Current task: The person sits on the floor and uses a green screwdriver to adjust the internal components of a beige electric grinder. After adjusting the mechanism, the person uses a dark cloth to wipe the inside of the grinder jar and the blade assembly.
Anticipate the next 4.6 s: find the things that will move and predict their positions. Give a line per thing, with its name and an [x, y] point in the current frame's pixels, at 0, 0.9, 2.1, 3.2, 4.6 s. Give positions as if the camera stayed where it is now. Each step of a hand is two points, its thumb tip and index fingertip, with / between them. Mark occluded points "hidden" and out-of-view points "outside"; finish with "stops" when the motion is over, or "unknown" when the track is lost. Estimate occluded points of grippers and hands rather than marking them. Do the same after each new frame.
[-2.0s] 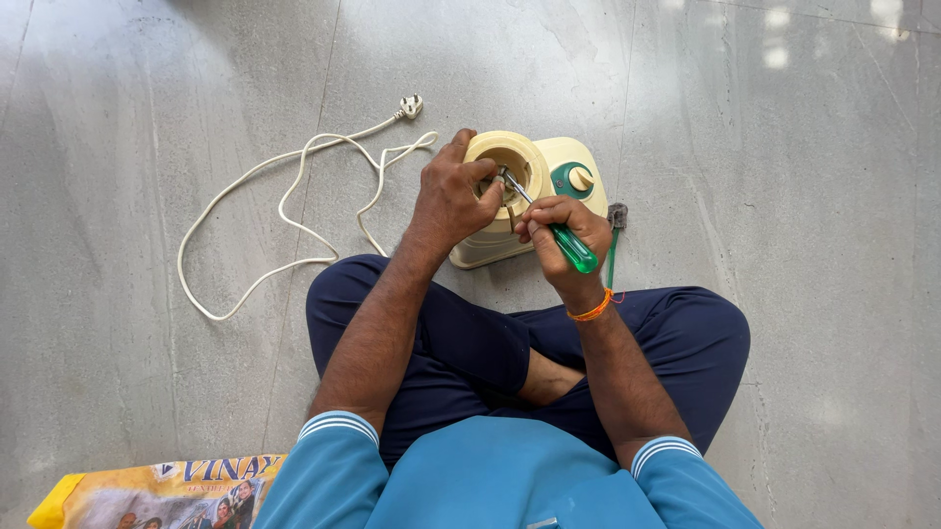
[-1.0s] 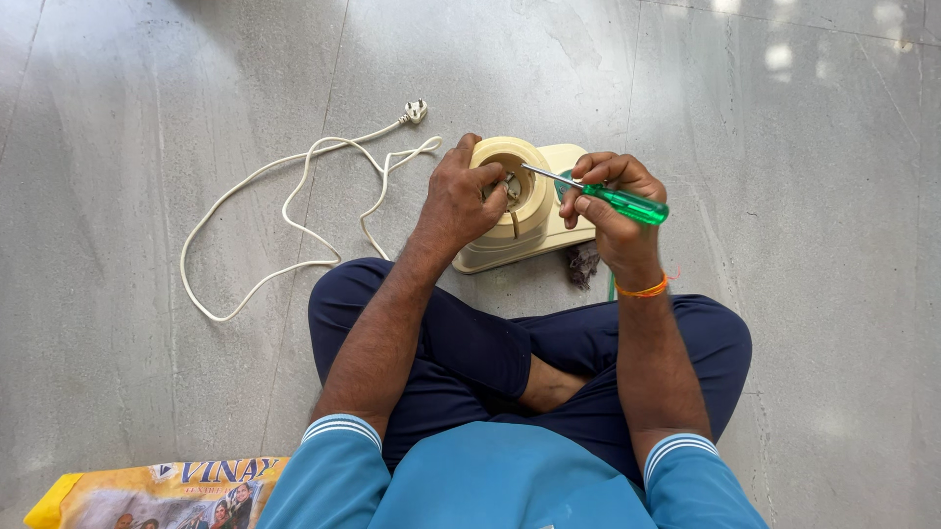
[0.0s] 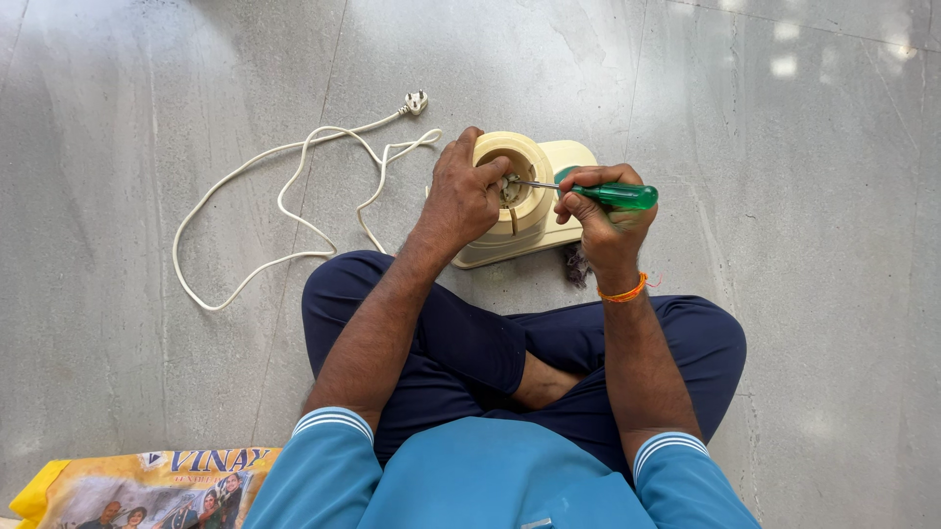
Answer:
green-handled screwdriver: [594, 193] [595, 185] [598, 182] [608, 198] [534, 254]
right hand: [567, 188]/[579, 181] [575, 180]/[582, 175] [578, 177]/[583, 176] [586, 191]/[594, 186] [524, 250]/[523, 248]

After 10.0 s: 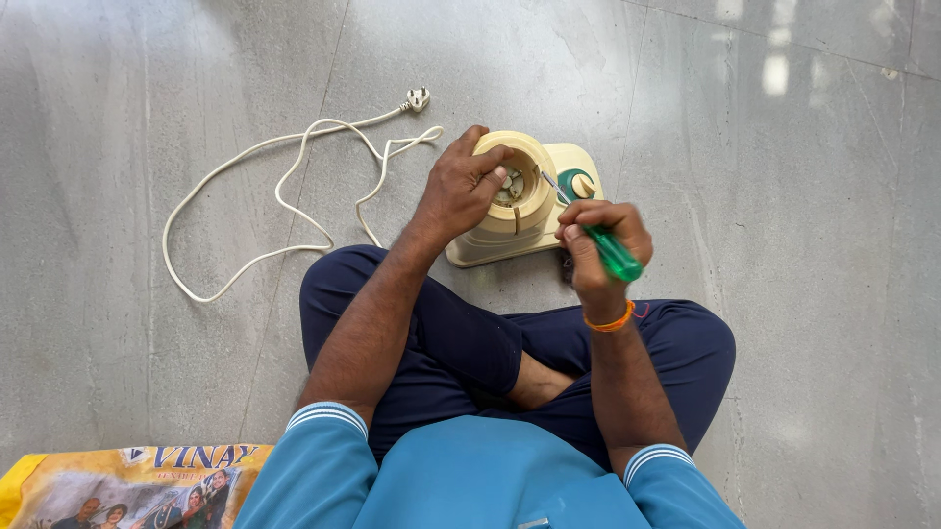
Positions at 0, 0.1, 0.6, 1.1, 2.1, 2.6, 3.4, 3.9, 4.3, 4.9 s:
green-handled screwdriver: [595, 235] [613, 225] [575, 231] [580, 230] [578, 227] [564, 235] [559, 235] [574, 226] [578, 220] [581, 216]
left hand: [502, 172]/[509, 155] [497, 172]/[505, 157] [487, 181]/[496, 178] stops
right hand: [570, 219]/[583, 219] [594, 216]/[610, 206] [553, 220]/[563, 218] [558, 219]/[564, 220] [554, 219]/[564, 222] [543, 223]/[552, 230] [541, 220]/[550, 227] [553, 217]/[561, 220] [555, 214]/[562, 216] [559, 210]/[564, 211]

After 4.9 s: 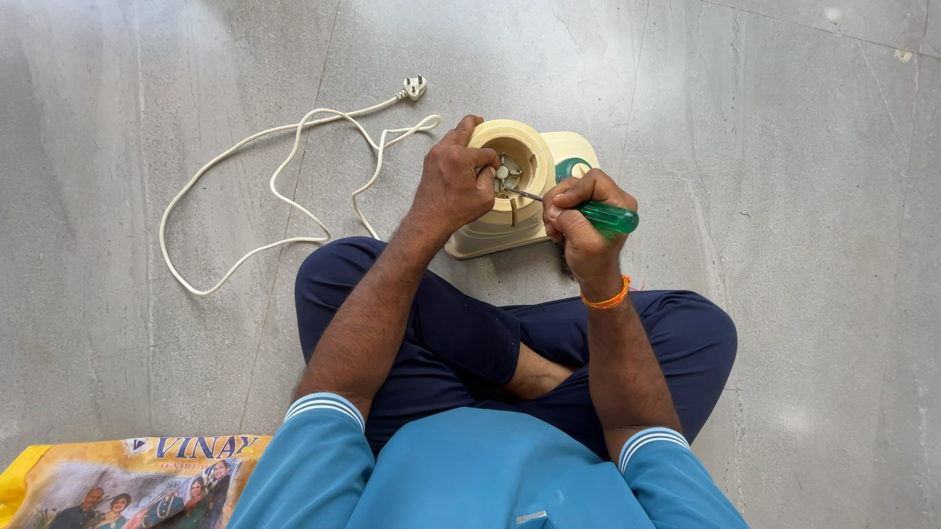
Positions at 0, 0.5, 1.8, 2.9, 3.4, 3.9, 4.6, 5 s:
green-handled screwdriver: [581, 209] [578, 208] [571, 220] [581, 227] [545, 234] [554, 222] [559, 218] [566, 212]
right hand: [558, 202]/[563, 203] [556, 203]/[562, 204] [551, 211]/[558, 214] [556, 215]/[568, 214] [518, 222]/[528, 222] [532, 213]/[534, 211] [540, 208]/[541, 205] [548, 201]/[547, 199]

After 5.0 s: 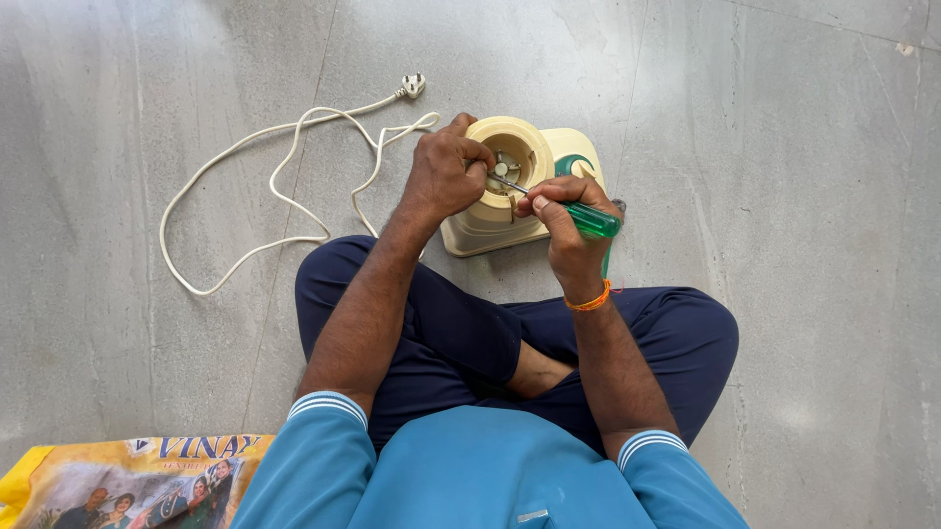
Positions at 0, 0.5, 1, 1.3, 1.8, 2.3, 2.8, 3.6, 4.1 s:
green-handled screwdriver: [563, 207] [563, 207] [563, 217] [546, 225] [552, 227] [539, 236] [541, 231] [553, 229] [552, 227]
right hand: [545, 196]/[544, 194] [547, 195]/[548, 191] [544, 202]/[544, 201] [530, 213]/[530, 213] [532, 218]/[534, 220] [519, 224]/[522, 228] [521, 221]/[524, 223] [533, 220]/[536, 220] [531, 218]/[532, 217]

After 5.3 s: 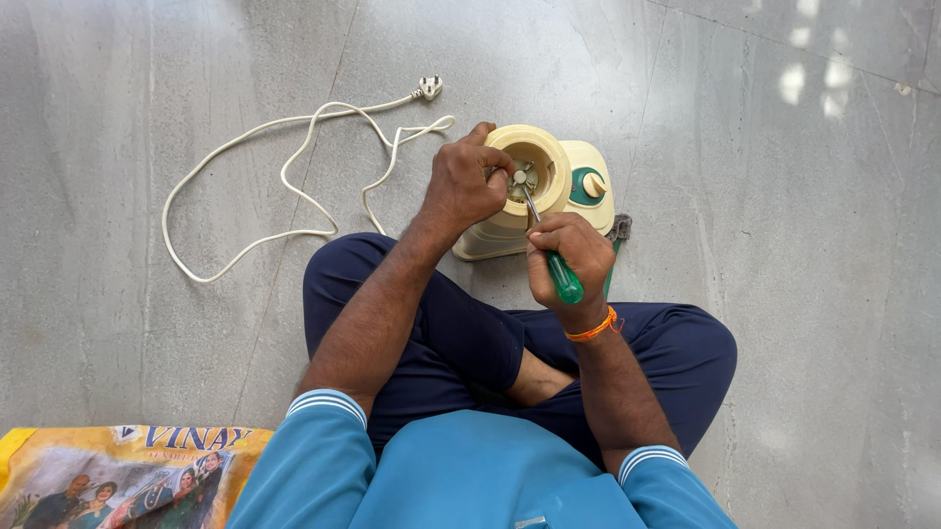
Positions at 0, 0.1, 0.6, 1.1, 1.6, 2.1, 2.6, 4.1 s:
green-handled screwdriver: [550, 253] [551, 253] [563, 251] [579, 234] [569, 237] [568, 239] [570, 236] [599, 217]
right hand: [533, 239]/[537, 241] [533, 238]/[539, 241] [547, 236]/[552, 240] [559, 217]/[562, 223] [549, 226]/[557, 234] [546, 229]/[554, 238] [550, 227]/[556, 236] [583, 217]/[584, 216]

